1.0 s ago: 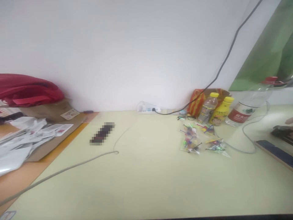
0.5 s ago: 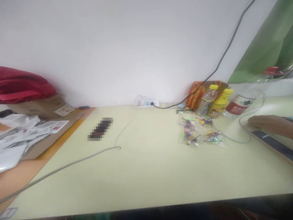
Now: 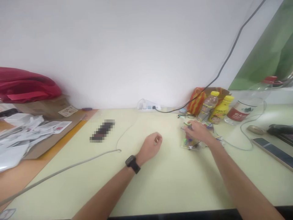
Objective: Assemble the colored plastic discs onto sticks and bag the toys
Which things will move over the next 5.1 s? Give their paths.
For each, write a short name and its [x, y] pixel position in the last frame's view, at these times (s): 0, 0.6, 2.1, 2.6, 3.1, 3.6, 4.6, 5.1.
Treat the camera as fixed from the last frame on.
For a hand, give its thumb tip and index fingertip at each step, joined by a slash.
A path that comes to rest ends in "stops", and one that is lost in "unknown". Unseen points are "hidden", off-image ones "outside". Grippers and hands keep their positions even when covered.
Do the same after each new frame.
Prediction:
clear plastic toy bag: [188, 127] [188, 124] [162, 135] [166, 130] [174, 126] [200, 120] hidden hidden
green plastic disc: hidden hidden [162, 130] [162, 128] [157, 135] [157, 135] [155, 126] [155, 122]
green plastic stick: hidden hidden hidden hidden hidden [157, 135] [155, 124] [157, 122]
yellow plastic disc: hidden hidden hidden [168, 127] [172, 140] stops
blue plastic disc: hidden hidden [163, 138] [164, 135] [159, 145] stops
blue plastic stick: hidden hidden [162, 139] [164, 136] [158, 144] stops
white plastic disc: hidden hidden [168, 133] [167, 136] [166, 139] [165, 143] stops
left hand: [162, 139]/[163, 142] [159, 135]/[160, 134] [156, 132]/[149, 134] [150, 131]/[155, 130] [157, 132]/[156, 127] [160, 138]/[159, 130] [154, 126]/[155, 124] [157, 121]/[156, 122]

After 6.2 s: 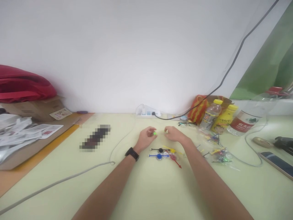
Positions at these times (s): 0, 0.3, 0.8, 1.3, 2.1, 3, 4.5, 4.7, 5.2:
yellow plastic disc: [173, 151] [173, 151] [173, 149] [161, 130] [160, 132] [163, 140] [153, 138] stops
yellow plastic stick: [176, 152] [176, 152] [168, 147] [163, 133] [161, 132] [171, 138] hidden hidden hidden
black plastic disc: [161, 150] [161, 150] [161, 150] [161, 150] [161, 150] [161, 150] [159, 139] [160, 138] [156, 139]
black plastic stick: [160, 150] [160, 150] [160, 150] [160, 150] [160, 150] [160, 150] [161, 138] [163, 139] [158, 139]
left hand: [157, 136]/[156, 133] [155, 134]/[157, 133] [154, 133]/[154, 128] [161, 134]/[160, 132] [161, 135]/[161, 133] [163, 141]/[163, 139] [148, 139]/[150, 134] [150, 139]/[152, 134] [155, 140]/[158, 139]
right hand: [167, 135]/[165, 133] [169, 139]/[168, 138] [170, 149]/[166, 148] [160, 127]/[159, 129] [161, 134]/[160, 134] [171, 139]/[169, 136] [161, 140]/[160, 139] [161, 138]/[161, 137] [155, 139]/[155, 138]

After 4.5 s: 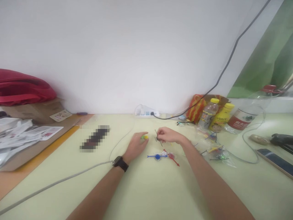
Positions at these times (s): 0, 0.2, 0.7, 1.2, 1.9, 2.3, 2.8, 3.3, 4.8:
black plastic disc: [157, 139] [157, 138] [153, 138] [151, 146] [147, 142] stops
black plastic stick: [158, 137] [159, 138] [154, 138] [160, 134] [165, 139] hidden hidden hidden hidden
blue plastic disc: [157, 157] [157, 157] [157, 157] [157, 157] [157, 157] [157, 156] [156, 143] [154, 140] hidden
blue plastic stick: [157, 156] [157, 156] [157, 156] [157, 156] [157, 156] [156, 156] [158, 145] [156, 139] [174, 134]
white plastic disc: [164, 154] [164, 154] [164, 154] [164, 154] [164, 154] [164, 154] [164, 154] [164, 154] [159, 140]
white plastic stick: [163, 153] [163, 153] [163, 153] [163, 153] [163, 153] [163, 153] [163, 153] [163, 153] [160, 140]
left hand: [147, 139]/[148, 134] [148, 139]/[151, 134] [153, 140]/[156, 139] [152, 147]/[152, 147] [150, 143]/[152, 134] [149, 143]/[153, 139] [146, 136]/[150, 133] [154, 142]/[156, 142] [159, 144]/[161, 140]
right hand: [159, 139]/[158, 138] [160, 138]/[159, 137] [153, 139]/[154, 138] [163, 139]/[160, 136] [166, 138]/[163, 133] [159, 158]/[158, 152] [157, 145]/[157, 145] [154, 139]/[154, 139] [161, 138]/[161, 140]

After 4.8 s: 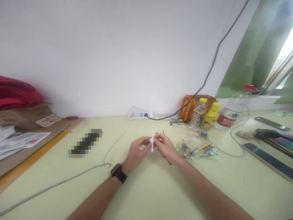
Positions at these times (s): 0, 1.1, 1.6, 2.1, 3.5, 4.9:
blue plastic stick: [164, 133] [164, 133] [164, 133] [164, 133] [164, 133] [155, 133]
white plastic disc: [152, 141] [147, 150] [140, 148] [138, 146] hidden hidden
white plastic stick: [152, 140] [157, 136] [161, 138] hidden [162, 138] [162, 138]
red plastic disc: [164, 156] [164, 156] [164, 156] [155, 145] [149, 150] hidden
red plastic stick: [166, 159] [166, 159] [166, 159] [155, 145] [151, 148] hidden
left hand: [151, 144]/[154, 140] [147, 152]/[146, 152] [141, 148]/[143, 147] [144, 145]/[146, 138] [150, 154]/[152, 156] [145, 147]/[148, 138]
right hand: [153, 138]/[154, 140] [158, 141]/[153, 138] [162, 143]/[162, 142] [154, 143]/[153, 146] [151, 152]/[150, 151] [154, 144]/[153, 136]

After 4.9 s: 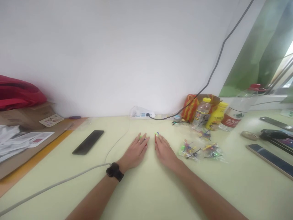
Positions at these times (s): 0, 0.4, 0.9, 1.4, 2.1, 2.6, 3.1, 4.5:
clear plastic toy bag: [190, 151] [190, 151] [190, 151] [176, 164] [177, 165] [174, 142] [176, 135] [165, 122]
blue plastic stick: [158, 134] [155, 135] [150, 138] [150, 138] hidden hidden hidden hidden
black plastic disc: hidden hidden hidden [182, 171] [183, 171] hidden hidden [170, 151]
black plastic stick: [195, 153] [195, 153] [188, 161] [181, 169] [182, 168] hidden hidden [172, 149]
green disc-and-stick toy: [183, 149] [183, 149] [183, 147] [170, 159] [172, 159] [171, 135] hidden [182, 144]
blue disc-and-stick toy: hidden hidden hidden [176, 161] [174, 151] [172, 143] [189, 157] [189, 157]
yellow disc-and-stick toy: hidden hidden hidden [178, 165] [180, 165] [178, 155] [176, 146] [177, 155]
red disc-and-stick toy: hidden hidden hidden [176, 156] hidden hidden hidden [183, 153]
left hand: [147, 148]/[151, 138] [146, 145]/[148, 134] [148, 147]/[150, 137] [170, 149]/[169, 148] [169, 145]/[166, 147] [171, 138]/[166, 133] [174, 132]/[173, 127] [161, 130]/[162, 131]
right hand: [156, 144]/[155, 136] [147, 145]/[146, 134] [190, 142]/[191, 142] [183, 144]/[180, 143] [178, 163]/[174, 154] [175, 135]/[177, 140] [181, 126]/[174, 137] [173, 136]/[171, 135]

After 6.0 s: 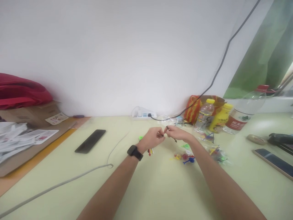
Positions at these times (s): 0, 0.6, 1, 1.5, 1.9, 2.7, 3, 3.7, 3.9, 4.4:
black plastic disc: [163, 134] [154, 137] [153, 137] [151, 137] hidden hidden hidden hidden hidden hidden
black plastic stick: [171, 134] [165, 144] stops
white plastic disc: hidden hidden hidden [179, 142] [164, 128] [161, 126] [159, 136] stops
white plastic stick: hidden hidden hidden [181, 145] [165, 131] [163, 126] [166, 135] [168, 140] stops
green disc-and-stick toy: [186, 146] [186, 146] [186, 146] [186, 146] [186, 146] [186, 146] [186, 146] [187, 142] [179, 137] [163, 124]
left hand: [164, 138]/[165, 138] [154, 139]/[156, 139] [153, 145]/[157, 137] [154, 141]/[155, 132] [166, 130]/[166, 126] [163, 132]/[162, 133] [161, 141]/[162, 140] [158, 139]/[160, 136] [162, 135]/[163, 131] [165, 128]/[164, 126]
right hand: [167, 135]/[165, 134] [181, 149]/[180, 144] [188, 150]/[186, 147] [178, 138]/[178, 137] [165, 124]/[167, 126] [162, 130]/[161, 131] [167, 138]/[164, 135] [187, 143]/[183, 142] [180, 137]/[177, 136] [164, 125]/[164, 125]

